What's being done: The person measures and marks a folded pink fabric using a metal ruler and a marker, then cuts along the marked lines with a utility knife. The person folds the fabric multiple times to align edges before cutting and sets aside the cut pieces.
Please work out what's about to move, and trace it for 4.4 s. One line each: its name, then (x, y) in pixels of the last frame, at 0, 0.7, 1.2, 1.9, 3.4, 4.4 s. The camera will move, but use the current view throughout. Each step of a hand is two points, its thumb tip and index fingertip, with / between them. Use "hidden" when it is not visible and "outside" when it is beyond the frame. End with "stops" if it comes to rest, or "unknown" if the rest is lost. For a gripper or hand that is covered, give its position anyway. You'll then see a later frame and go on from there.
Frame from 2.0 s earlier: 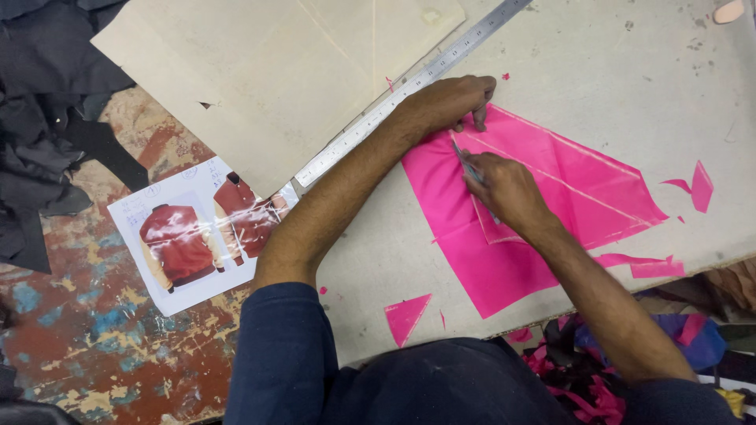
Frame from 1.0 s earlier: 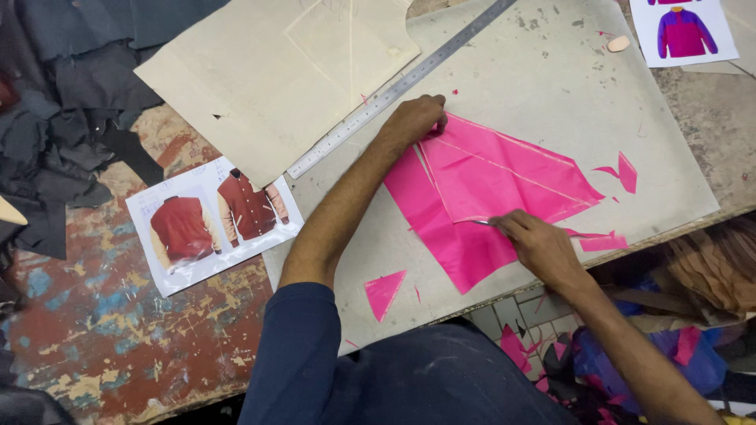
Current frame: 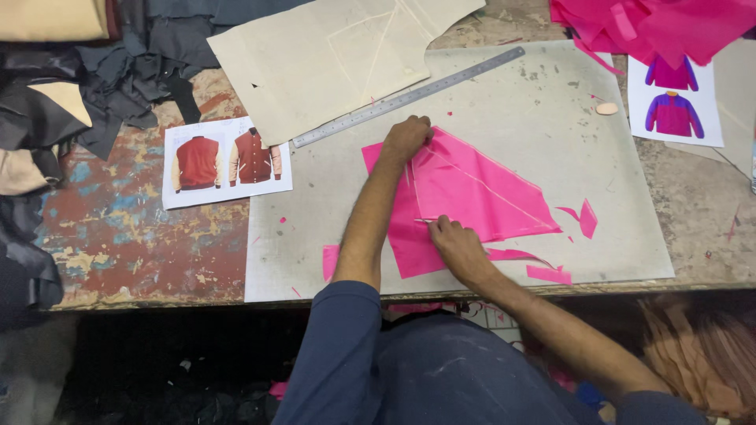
teal utility knife: (430, 221) (512, 269) (462, 281) (457, 296) (529, 264) (524, 269)
large pink fabric offcut: hidden (420, 292) (434, 306) stops
left hand: (429, 138)/(429, 137) (419, 148)/(428, 140) (478, 244)/(493, 210) (488, 251)/(500, 216) (457, 251)/(475, 223) (411, 219)/(414, 195)
right hand: (447, 239)/(434, 230) (506, 274)/(511, 259) (469, 284)/(467, 279) (468, 303)/(468, 292) (533, 273)/(526, 248) (532, 275)/(515, 250)

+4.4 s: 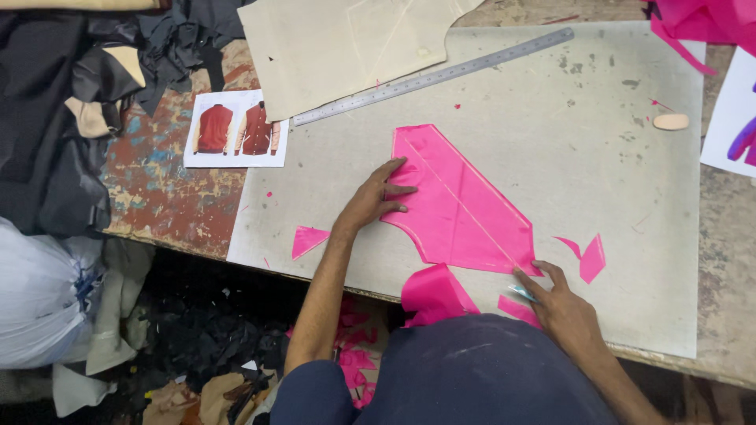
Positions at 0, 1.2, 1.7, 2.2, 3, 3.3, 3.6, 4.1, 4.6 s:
teal utility knife: (522, 293) (534, 301) (534, 301) (534, 297) (502, 294) (503, 294) (505, 292) (511, 292) (512, 292)
left hand: (406, 214)/(415, 189) (404, 213)/(417, 186) (407, 209)/(412, 187) (406, 208)/(413, 186) (405, 207)/(411, 183) (403, 206)/(410, 182) (404, 195)/(426, 164) (418, 204)/(443, 195) (413, 209)/(445, 190)

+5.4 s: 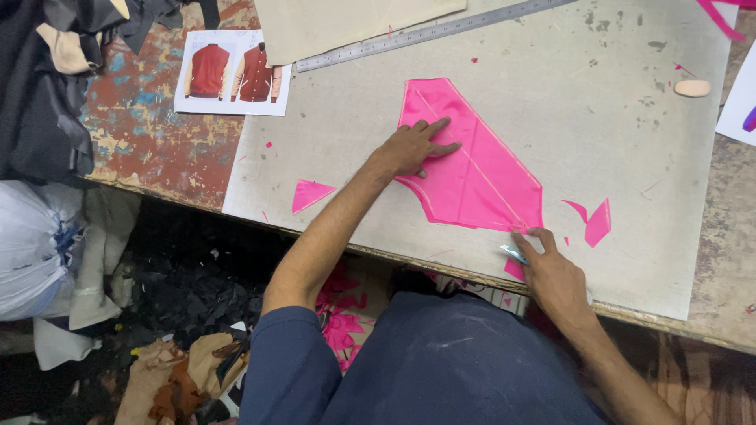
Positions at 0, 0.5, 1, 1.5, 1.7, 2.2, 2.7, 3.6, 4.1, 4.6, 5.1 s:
pink fabric panel with chalk lines: (470, 163) (472, 159) (478, 150) (475, 149) (475, 147) (471, 155) (471, 153) (473, 149) (473, 153) (476, 162) (476, 162)
teal utility knife: (514, 254) (513, 223) (424, 188) (425, 191) (461, 188) (474, 199) (473, 196) (422, 182) (448, 198) (456, 219) (491, 241)
left hand: (422, 179)/(460, 146) (427, 186)/(464, 145) (431, 176)/(469, 147) (431, 180)/(469, 148) (432, 186)/(469, 148) (408, 171)/(463, 142) (407, 164)/(464, 145) (460, 153)/(463, 125) (461, 152)/(460, 116) (450, 157)/(463, 132) (407, 161)/(467, 144)
right hand: (520, 265)/(516, 233) (521, 233)/(513, 213) (432, 193)/(417, 182) (439, 197)/(429, 185) (464, 197)/(460, 182) (473, 205)/(470, 190) (474, 202)/(471, 187) (436, 190)/(423, 179) (449, 206)/(440, 193) (455, 228)/(450, 211) (487, 248)/(479, 233)

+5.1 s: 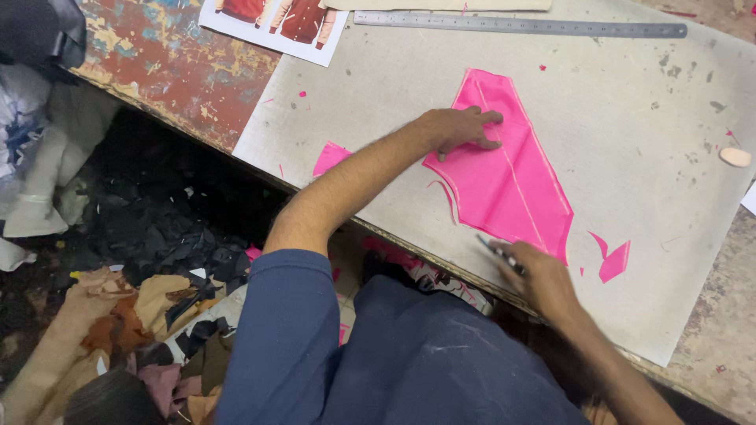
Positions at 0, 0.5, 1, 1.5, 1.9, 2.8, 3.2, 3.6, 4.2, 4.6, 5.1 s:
teal utility knife: (502, 254) (476, 224) (517, 245) (611, 277) (518, 248) (513, 263) (564, 276) (569, 243) (543, 282) (596, 295) (645, 278)
left hand: (433, 151)/(498, 151) (436, 149)/(497, 150) (434, 154)/(497, 153) (432, 152)/(495, 150) (431, 158)/(491, 153) (534, 231)/(556, 220) (531, 247)/(552, 222) (526, 252)/(554, 222) (519, 254)/(550, 225) (521, 252)/(552, 224) (474, 110)/(468, 78)
right hand: (497, 260)/(491, 243) (489, 235)/(475, 218) (537, 260)/(516, 240) (605, 288)/(608, 273) (508, 256)/(526, 234) (499, 269)/(521, 251) (540, 282)/(559, 271) (553, 251)/(566, 246) (510, 300)/(536, 287) (572, 307)/(584, 301) (518, 244)/(545, 231)

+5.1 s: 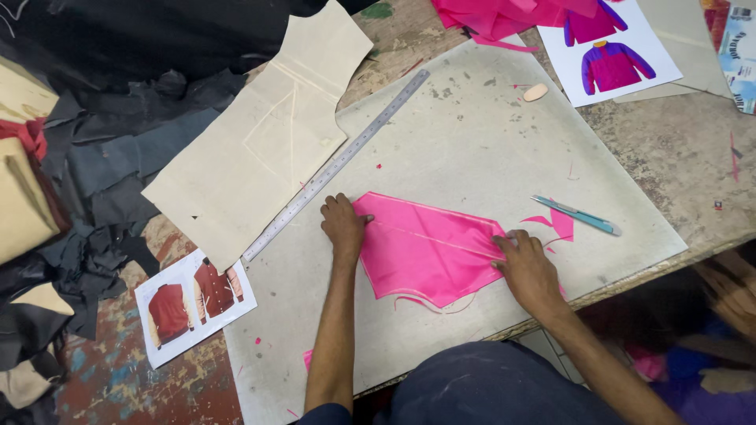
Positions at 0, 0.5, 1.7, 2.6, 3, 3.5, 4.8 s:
pink fabric panel with chalk lines: (425, 250) (430, 251) (691, 136) (683, 34) (683, 34) (683, 34) hidden
teal utility knife: (579, 216) (579, 216) (579, 216) (579, 216) (540, 206) (616, 141) hidden
diamond-shaped pink scrap: (562, 224) (562, 224) (562, 224) (562, 224) (556, 218) (692, 260) hidden
red varsity jacket printout: (195, 305) (195, 305) (195, 305) (195, 305) (195, 305) (195, 305) (183, 294)
left hand: (371, 217)/(346, 206) (377, 224)/(370, 217) (670, 143)/(673, 137) (535, 249)/(514, 234) (535, 250)/(528, 243) (638, 276)/(640, 269) (184, 318)/(192, 312)
right hand: (492, 267)/(496, 239) (486, 273)/(488, 232) (649, 128)/(641, 119) (672, 130)/(651, 123) (560, 234)/(531, 220) (582, 212)/(566, 172) (467, 241)/(461, 230)

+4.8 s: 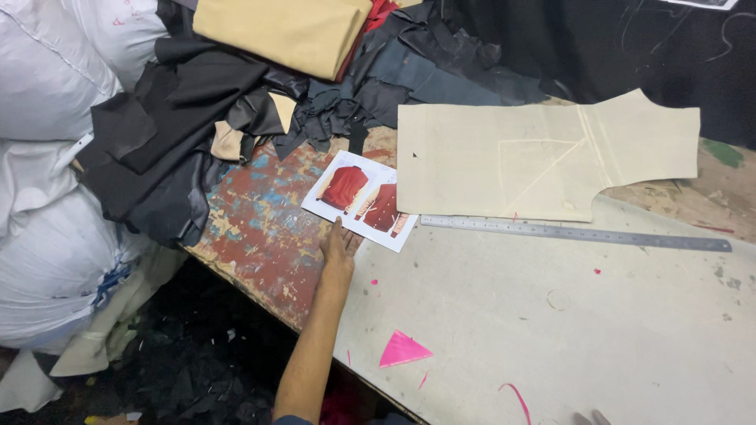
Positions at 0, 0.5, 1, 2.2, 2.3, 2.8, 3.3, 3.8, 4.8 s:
red varsity jacket printout: (361, 201) (329, 167) (326, 185) (466, 284) (462, 281) (387, 190) (326, 37) hidden hidden
folded tan fabric: (281, 29) (281, 29) (281, 29) (281, 29) (281, 29) (293, 23) outside (293, 32) (346, 58)
left hand: (340, 212)/(343, 213) (321, 180)/(314, 167) (337, 220)/(329, 214) (355, 194)/(363, 178) (329, 135)/(336, 115) (316, 28)/(321, 21) outside (333, 100)/(350, 62) outside

